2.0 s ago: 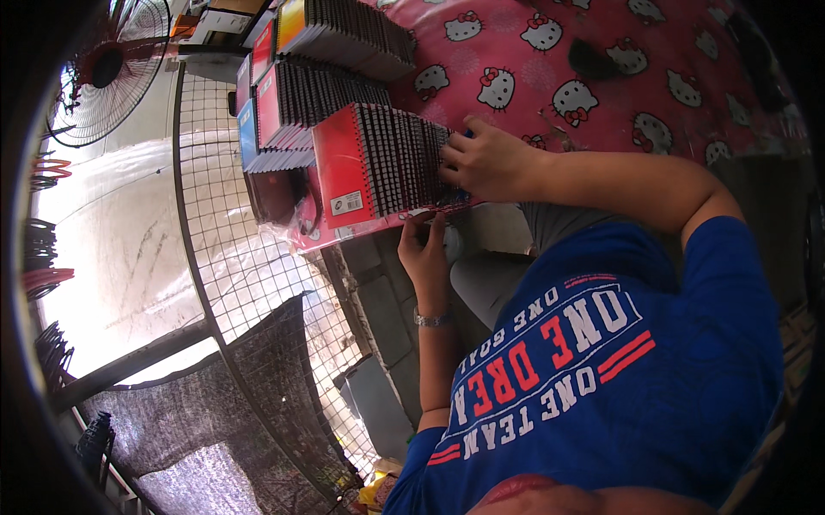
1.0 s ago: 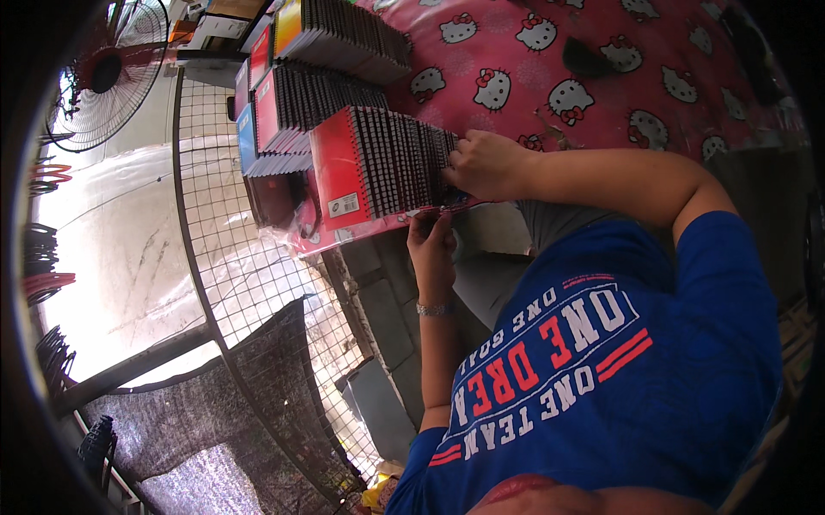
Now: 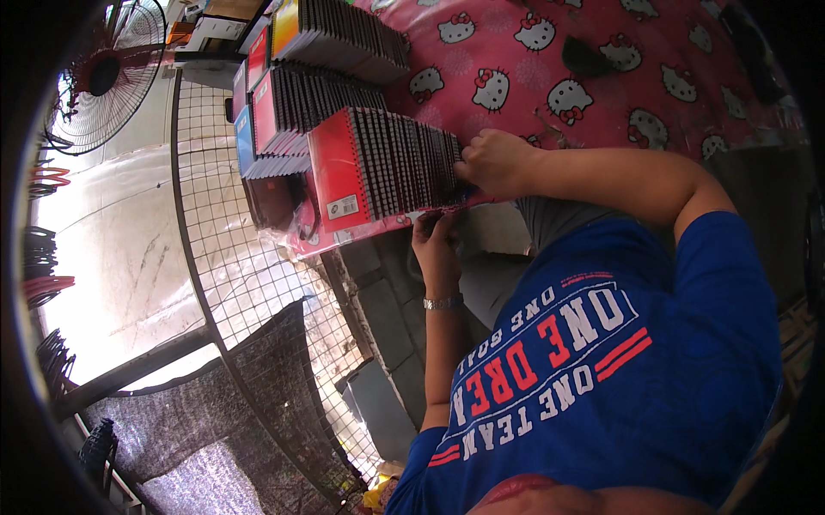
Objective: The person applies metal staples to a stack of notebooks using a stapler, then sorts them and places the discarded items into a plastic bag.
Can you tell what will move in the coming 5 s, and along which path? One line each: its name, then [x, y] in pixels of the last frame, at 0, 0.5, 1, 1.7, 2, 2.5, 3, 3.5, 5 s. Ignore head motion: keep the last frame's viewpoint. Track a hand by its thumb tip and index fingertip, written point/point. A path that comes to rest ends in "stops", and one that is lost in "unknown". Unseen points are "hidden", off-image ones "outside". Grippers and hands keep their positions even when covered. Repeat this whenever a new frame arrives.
blue-handled pliers: [463, 192] [466, 189] [469, 189] [470, 194] [471, 195] [474, 196] [475, 197] [481, 194] [505, 170]
left hand: [450, 216]/[441, 215] [446, 215]/[438, 211] [449, 215]/[439, 212] [459, 212]/[448, 208] [462, 211]/[449, 209] [464, 211]/[451, 209] [464, 210]/[453, 207] [467, 206]/[451, 204] [333, 288]/[335, 286]
right hand: [481, 179]/[478, 173] [483, 175]/[482, 170] [480, 171]/[481, 168] [485, 183]/[487, 178] [477, 181]/[475, 174] [484, 183]/[483, 178] [488, 185]/[491, 181] [493, 182]/[495, 181] [515, 172]/[499, 153]

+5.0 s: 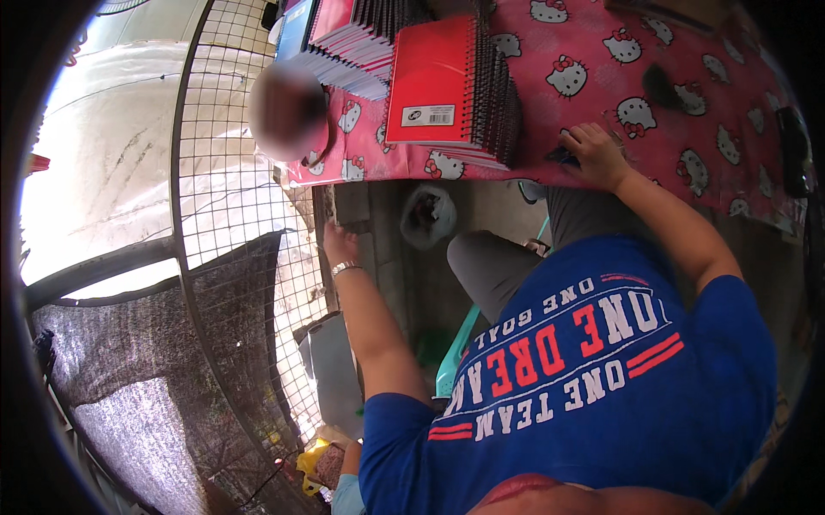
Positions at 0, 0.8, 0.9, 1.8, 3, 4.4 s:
blue-handled pliers: [562, 156] [514, 148] [520, 150] [507, 151] [521, 163] [519, 156]
left hand: [329, 218]/[331, 218] [480, 98]/[463, 61] [476, 99]/[460, 64] [466, 110]/[466, 61] [462, 116]/[473, 63] [464, 119]/[469, 66]
right hand: [570, 161]/[564, 138] [515, 167]/[507, 120] [516, 171]/[507, 127] [521, 183]/[504, 167] [520, 172]/[510, 155] [523, 184]/[511, 157]

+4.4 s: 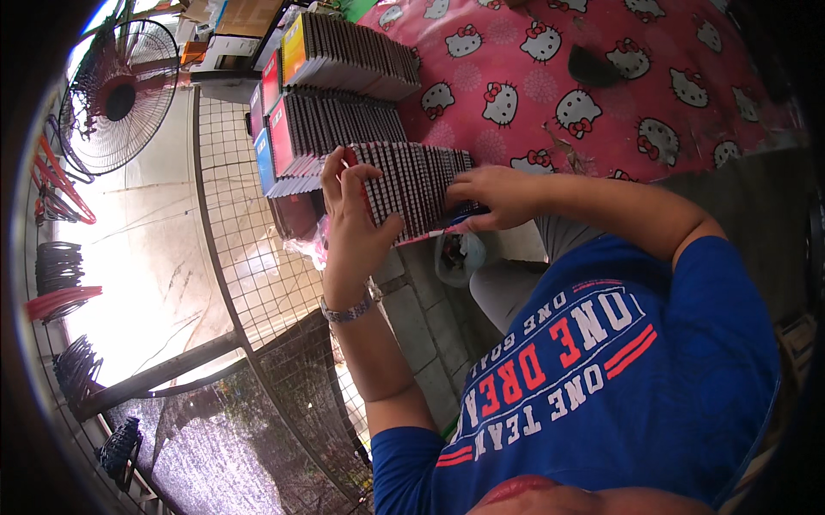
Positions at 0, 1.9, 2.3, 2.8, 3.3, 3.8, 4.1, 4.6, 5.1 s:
blue-handled pliers: [464, 214] [476, 211] [479, 210] [482, 212] [483, 208] [486, 211] [486, 205] stops
right hand: [473, 240]/[460, 216] [479, 231]/[464, 209] [480, 229]/[469, 207] [488, 229]/[470, 201] [482, 222]/[468, 195] [489, 228]/[480, 212] [488, 218]/[473, 194] [492, 228]/[476, 200] [492, 220]/[474, 195]

